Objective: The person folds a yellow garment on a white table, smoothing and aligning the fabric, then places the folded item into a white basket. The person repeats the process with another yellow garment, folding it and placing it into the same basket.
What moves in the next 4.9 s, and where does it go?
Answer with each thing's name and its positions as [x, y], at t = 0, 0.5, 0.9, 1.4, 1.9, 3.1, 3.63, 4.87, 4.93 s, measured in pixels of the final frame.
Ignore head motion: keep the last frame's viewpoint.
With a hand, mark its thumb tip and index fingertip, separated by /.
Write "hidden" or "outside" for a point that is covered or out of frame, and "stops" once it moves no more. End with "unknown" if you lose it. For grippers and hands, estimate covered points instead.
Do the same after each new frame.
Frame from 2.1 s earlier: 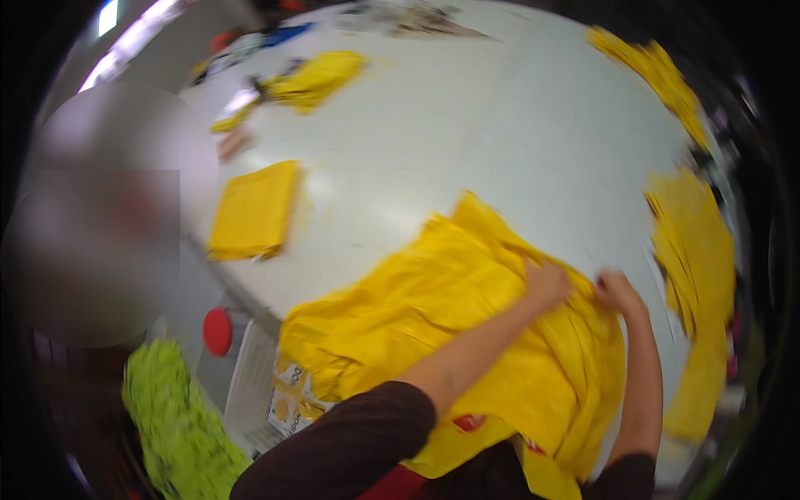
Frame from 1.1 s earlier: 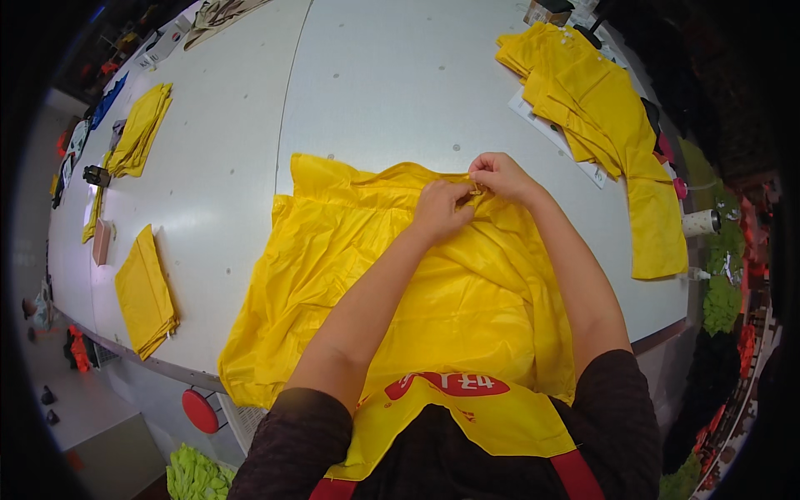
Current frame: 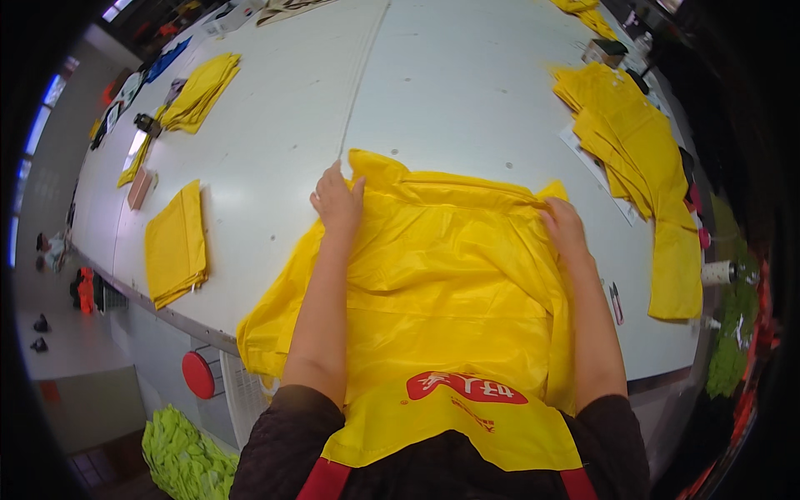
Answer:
yellow rain jacket: [431, 281] [425, 286] [417, 289] [396, 293] [395, 297] [391, 283] [421, 279] [473, 303] [471, 305]
small thread snips: [616, 302] [616, 300] [594, 257] [331, 198] [333, 195] [341, 194] [428, 196] [588, 226] [589, 225]
left hand: [362, 182]/[345, 171] [350, 206]/[348, 199] [354, 215]/[354, 205] [352, 216]/[353, 203] [353, 215]/[354, 204] [349, 203]/[356, 193] [324, 203]/[323, 193] [537, 218]/[530, 214] [535, 217]/[528, 212]
right hand: [549, 213]/[551, 203] [615, 307]/[622, 303] [603, 252]/[596, 246] [376, 201]/[385, 193] [371, 196]/[379, 189] [369, 206]/[371, 197] [438, 212]/[444, 204] [552, 223]/[545, 226] [554, 221]/[547, 227]

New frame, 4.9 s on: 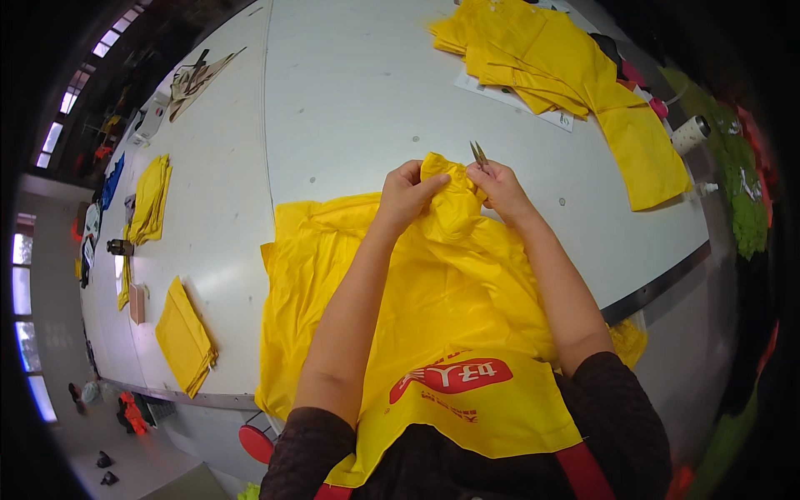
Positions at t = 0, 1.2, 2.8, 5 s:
yellow rain jacket: [425, 285] [327, 350] [319, 352] [390, 250]
small thread snips: [481, 159] [411, 302] [419, 342] hidden
left hand: [445, 176]/[440, 174] [399, 324]/[376, 281] [379, 346]/[382, 346] [90, 197]/[102, 189]
right hand: [469, 170]/[467, 179] [394, 329]/[396, 320] [426, 357]/[432, 337] unknown

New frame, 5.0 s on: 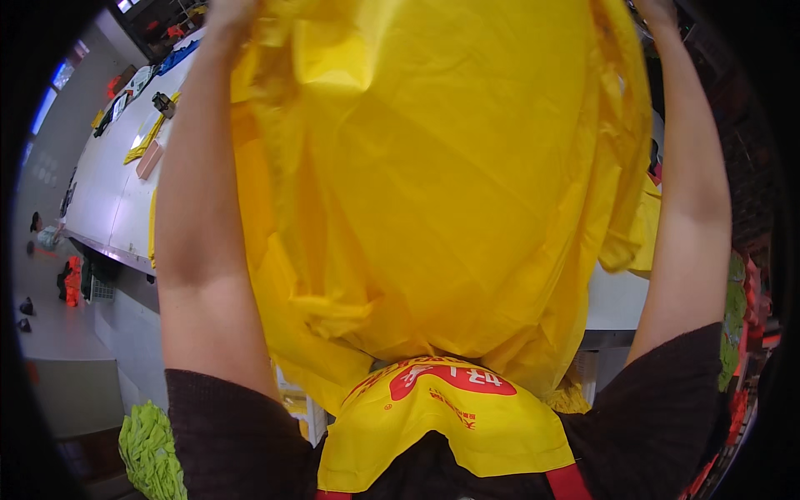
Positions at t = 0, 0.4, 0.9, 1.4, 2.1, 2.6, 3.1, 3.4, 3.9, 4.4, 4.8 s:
yellow rain jacket: [444, 187] [421, 200] [418, 207] [397, 219] [364, 217] [384, 220] [390, 218] [377, 223] stops
small thread snips: hidden hidden hidden hidden [377, 266] [412, 253] [428, 255] [425, 245] [390, 256] [401, 276] [400, 319]
left hand: outside/[254, 7] [246, 257]/[234, 256] [278, 264]/[273, 264] [268, 302]/[253, 287] [340, 314]/[335, 298] [355, 287]/[347, 268] [347, 272]/[353, 271] [342, 267]/[350, 274] [348, 265]/[362, 273] [358, 276]/[362, 291] [361, 274]/[364, 288]

